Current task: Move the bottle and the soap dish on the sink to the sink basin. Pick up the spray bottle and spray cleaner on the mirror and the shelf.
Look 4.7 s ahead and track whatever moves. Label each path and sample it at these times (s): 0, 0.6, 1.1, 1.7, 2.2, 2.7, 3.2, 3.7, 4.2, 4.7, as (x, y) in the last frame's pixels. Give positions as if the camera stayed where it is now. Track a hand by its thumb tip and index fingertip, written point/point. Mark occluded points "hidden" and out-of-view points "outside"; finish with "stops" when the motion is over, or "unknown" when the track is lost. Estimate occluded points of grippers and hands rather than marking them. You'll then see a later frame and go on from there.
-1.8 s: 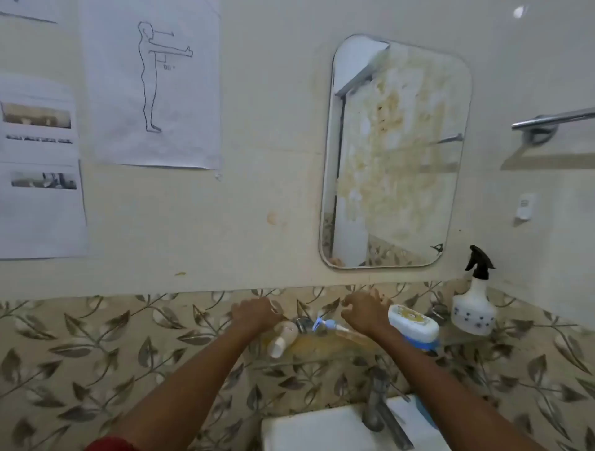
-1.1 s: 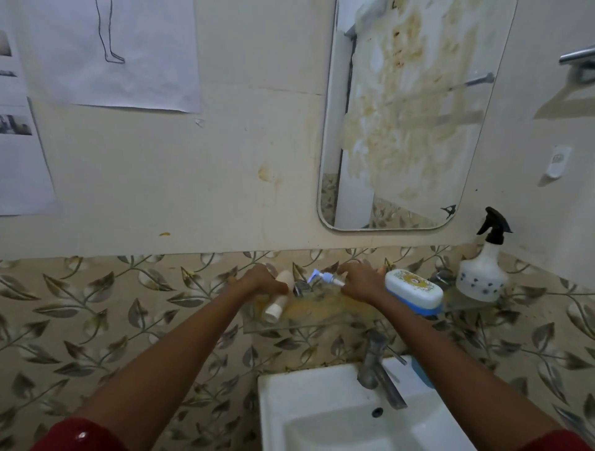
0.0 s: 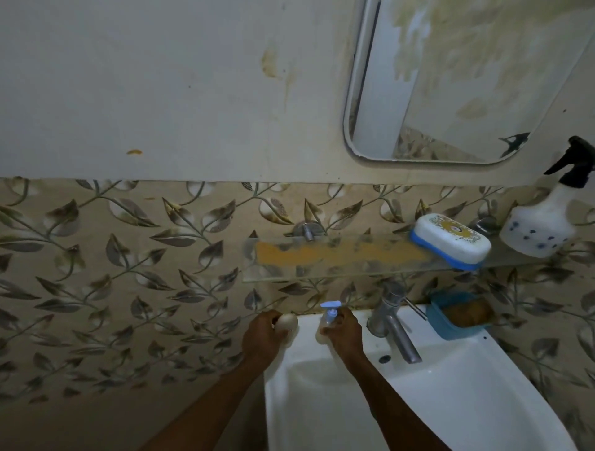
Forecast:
small beige bottle: (286, 325) (289, 326) (292, 325) (300, 327) hidden hidden hidden (290, 331) hidden hidden
small clear bottle with blue pump: (330, 316) (327, 324) (326, 328) (326, 328) (326, 328) (326, 328) (326, 328) (326, 328) hidden hidden
white and blue soap dish: (451, 241) (451, 241) (451, 241) (452, 240) (375, 333) (355, 324) (358, 335) (358, 335) hidden hidden
white spray bottle with black trigger: (545, 214) (545, 214) (545, 214) (545, 214) (545, 214) (545, 214) (545, 214) (542, 216) (533, 224) outside
left hand: (286, 330)/(287, 324) (293, 338)/(287, 321) (308, 331)/(291, 305) (310, 337)/(306, 306) (299, 329)/(305, 312) (296, 332)/(304, 317) (340, 310)/(351, 300) (361, 187)/(372, 180) (374, 119)/(382, 111) (351, 31)/(369, 2)
right hand: (322, 333)/(330, 315) (316, 343)/(324, 325) (446, 284)/(444, 277) (447, 245)/(482, 216) (361, 342)/(388, 331) (334, 341)/(363, 333) (426, 306)/(431, 327) (557, 212)/(593, 203) (552, 171)/(566, 174) outside

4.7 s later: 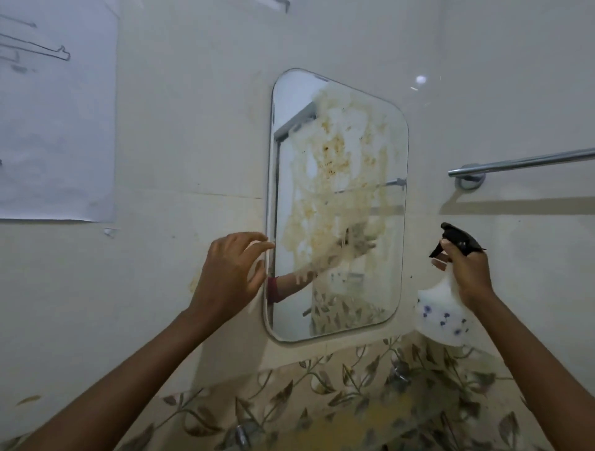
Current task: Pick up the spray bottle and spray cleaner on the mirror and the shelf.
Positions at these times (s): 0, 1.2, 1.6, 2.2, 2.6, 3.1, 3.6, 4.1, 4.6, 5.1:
white spray bottle with black trigger: (447, 300) (458, 245) (459, 280) (456, 311) (474, 331) (456, 361) (451, 378) (471, 388) (428, 335) (458, 230)
left hand: (259, 264)/(269, 246) (259, 252)/(260, 221) stops
right hand: (443, 243)/(441, 234) (461, 177)/(452, 180) (417, 198)/(405, 200) (403, 231)/(398, 229) (446, 255)/(447, 254) (420, 279)/(418, 277) (405, 304)/(392, 301) (423, 312)/(420, 326) (384, 248)/(377, 260) (455, 155)/(451, 165)

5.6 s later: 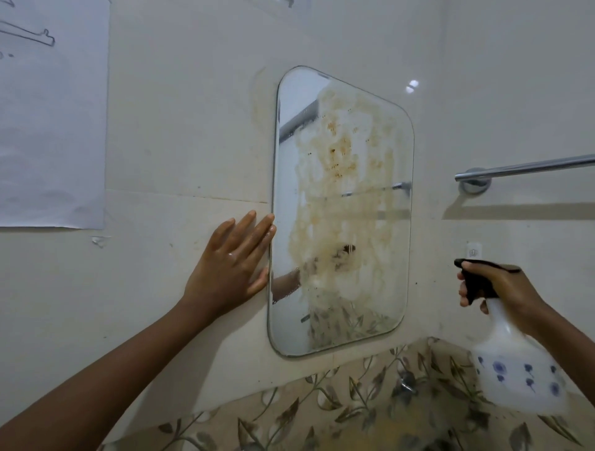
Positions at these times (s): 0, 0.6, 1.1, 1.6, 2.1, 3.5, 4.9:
white spray bottle with black trigger: (511, 353) outside outside outside outside outside outside
left hand: (264, 264)/(265, 222) (263, 265)/(266, 224) (209, 449)/(225, 439) outside outside outside outside
right hand: (463, 265)/(458, 278) (338, 404)/(330, 418) outside (332, 450)/outside (405, 435)/(397, 435) (369, 439)/(364, 447) (438, 432)/(431, 437)

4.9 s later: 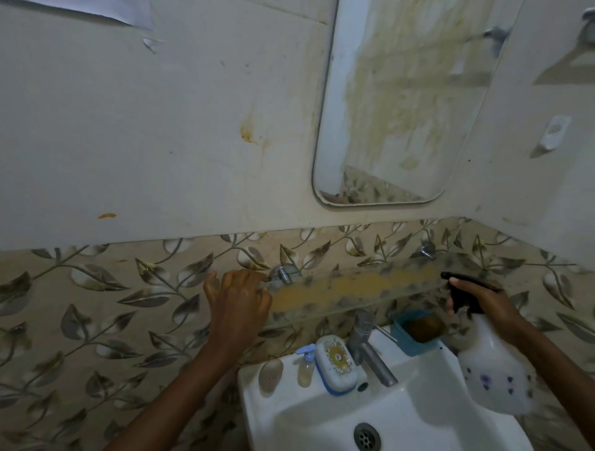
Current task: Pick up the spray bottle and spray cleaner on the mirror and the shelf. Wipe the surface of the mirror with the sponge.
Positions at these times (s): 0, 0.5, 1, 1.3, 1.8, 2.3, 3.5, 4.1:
white spray bottle with black trigger: (490, 359) (482, 374) (404, 348) (394, 340) (391, 336) stops
brown sponge: (424, 327) (424, 327) (424, 327) (424, 327) (424, 327) (419, 327) (466, 312) (423, 199)
left hand: (261, 291)/(263, 286) (263, 290)/(262, 285) (264, 289)/(262, 280) (263, 289)/(264, 280) (265, 290)/(264, 280) (269, 291)/(267, 279) (273, 288)/(264, 278) (360, 207)/(358, 197)
right hand: (452, 276)/(442, 282) (467, 310)/(461, 307) (396, 309)/(399, 303) (388, 304)/(390, 294) (401, 335)/(400, 321) (431, 315)/(433, 311) (478, 303)/(481, 301) (414, 201)/(422, 191)

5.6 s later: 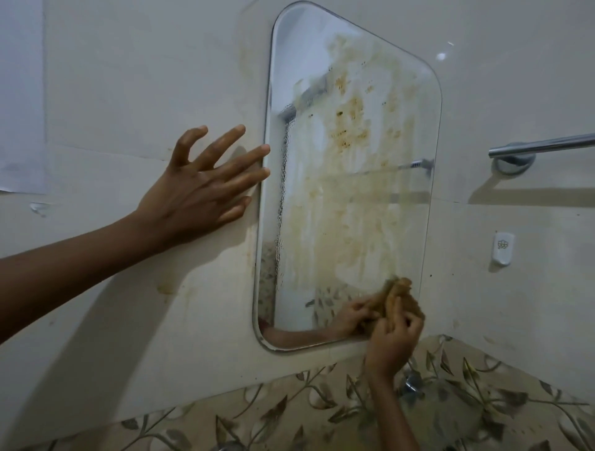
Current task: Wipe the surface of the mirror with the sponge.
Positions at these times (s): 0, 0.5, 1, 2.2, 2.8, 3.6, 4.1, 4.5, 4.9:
brown sponge: (402, 300) (360, 260) (307, 301) (384, 263) (316, 300) (322, 255) (284, 207) (317, 129) (419, 174)
left hand: (248, 191)/(261, 158) (248, 190)/(261, 162) (239, 182)/(260, 161) (241, 179)/(259, 158) (240, 180)/(259, 156) (240, 182)/(259, 154) (239, 180)/(256, 145) (242, 181)/(262, 150) (242, 182)/(259, 151)
right hand: (389, 310)/(400, 296) (346, 277)/(356, 253) (301, 328)/(299, 298) (370, 288)/(377, 260) (321, 322)/(306, 302) (300, 268)/(315, 244) (258, 239)/(273, 198) (291, 148)/(311, 113) (406, 178)/(429, 163)

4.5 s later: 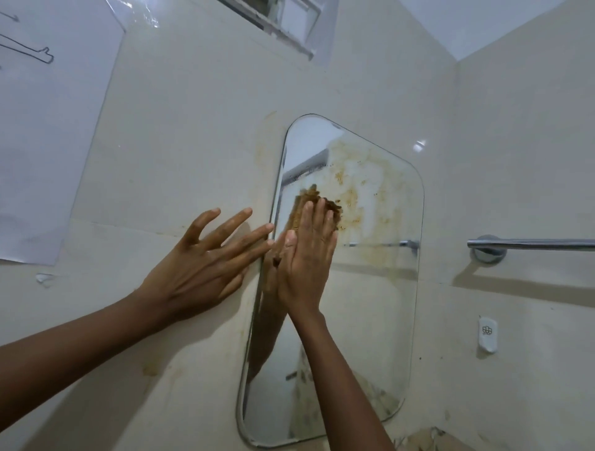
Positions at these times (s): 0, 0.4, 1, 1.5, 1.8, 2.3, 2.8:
brown sponge: (318, 216) (407, 257) (410, 218) (304, 152) (303, 195) (423, 209) (370, 144)
left hand: (246, 260)/(267, 231) (246, 261)/(264, 230) (247, 260)/(264, 231) (248, 265)/(260, 234) (246, 262)/(256, 239) (243, 272)/(259, 241) (247, 269)/(259, 241)
right hand: (294, 231)/(313, 201) (395, 260)/(415, 248) (392, 211)/(415, 203) (280, 173)/(294, 140) (294, 223)/(297, 189) (414, 205)/(421, 199) (354, 149)/(368, 127)

